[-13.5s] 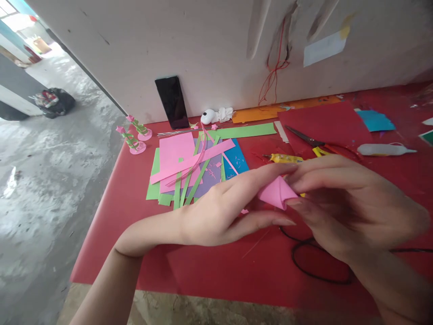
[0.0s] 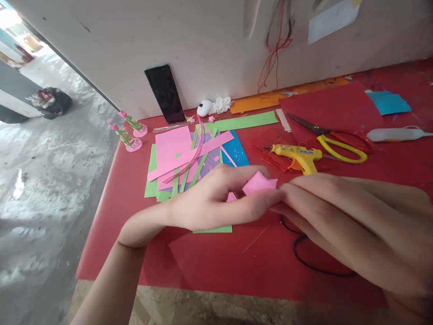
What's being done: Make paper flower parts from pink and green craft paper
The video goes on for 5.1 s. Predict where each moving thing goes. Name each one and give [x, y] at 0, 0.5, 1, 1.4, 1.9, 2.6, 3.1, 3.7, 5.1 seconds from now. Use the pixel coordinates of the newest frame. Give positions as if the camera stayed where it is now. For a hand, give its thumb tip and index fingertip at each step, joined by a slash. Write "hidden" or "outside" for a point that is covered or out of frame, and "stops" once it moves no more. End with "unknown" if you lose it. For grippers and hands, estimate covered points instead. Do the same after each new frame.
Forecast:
folded pink paper star: [260, 184] [266, 187] [263, 188] [249, 184] [257, 198] [251, 187] [246, 190] [241, 193] hidden
left hand: [282, 194]/[246, 206] [268, 195]/[248, 206] [272, 194]/[244, 205] [271, 176]/[238, 201] [254, 180]/[252, 185] [280, 198]/[249, 185] [266, 188]/[242, 195] [261, 183]/[234, 194] [262, 180]/[240, 193]
right hand: [283, 200]/[270, 201] [282, 200]/[274, 199] [284, 203]/[274, 208] [265, 195]/[275, 210] [259, 194]/[258, 193] [261, 190]/[262, 198] [254, 197]/[255, 207] [258, 198]/[253, 204] [260, 192]/[253, 206]

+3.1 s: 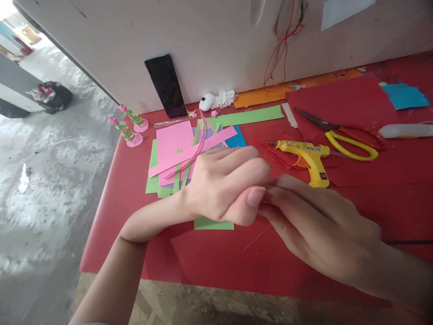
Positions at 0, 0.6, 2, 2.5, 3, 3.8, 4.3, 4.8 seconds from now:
folded pink paper star: [252, 187] [246, 190] hidden [262, 188] [285, 186] [286, 180] [289, 190] [284, 189]
left hand: [275, 187]/[247, 193] [269, 181]/[238, 191] [270, 178]/[245, 190] [271, 149]/[249, 194] [281, 171]/[274, 183] [284, 194]/[301, 159] [280, 205]/[337, 171] [272, 207]/[294, 183]
right hand: [260, 195]/[260, 206] [264, 196]/[258, 202] [266, 190]/[258, 205] [262, 191]/[271, 200] unknown

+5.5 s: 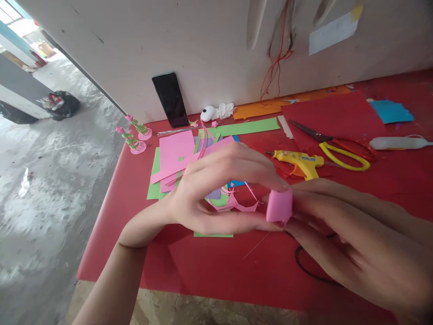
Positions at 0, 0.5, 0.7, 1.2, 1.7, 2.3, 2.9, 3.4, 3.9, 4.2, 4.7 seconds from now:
folded pink paper star: [279, 206] [282, 210] [279, 211] [275, 211] [270, 208] [267, 215] [266, 216] [262, 219] [261, 218] [263, 223] [265, 235]
left hand: [279, 228]/[281, 193] [281, 235]/[287, 201] [280, 238]/[278, 204] [284, 235]/[270, 206] [284, 238]/[266, 193] [293, 269]/[251, 202] [286, 257]/[250, 207] [278, 243]/[248, 213] [268, 239]/[246, 216] [276, 242]/[249, 219] [277, 247]/[255, 229]
right hand: [291, 223]/[276, 217] [276, 212]/[272, 227] [274, 214]/[272, 231] [272, 211]/[261, 220] [272, 215]/[286, 235] [273, 221]/[259, 230] [293, 225]/[261, 220] [299, 230]/[258, 233] [296, 231]/[263, 235] [288, 236]/[258, 241] [281, 231]/[272, 252]

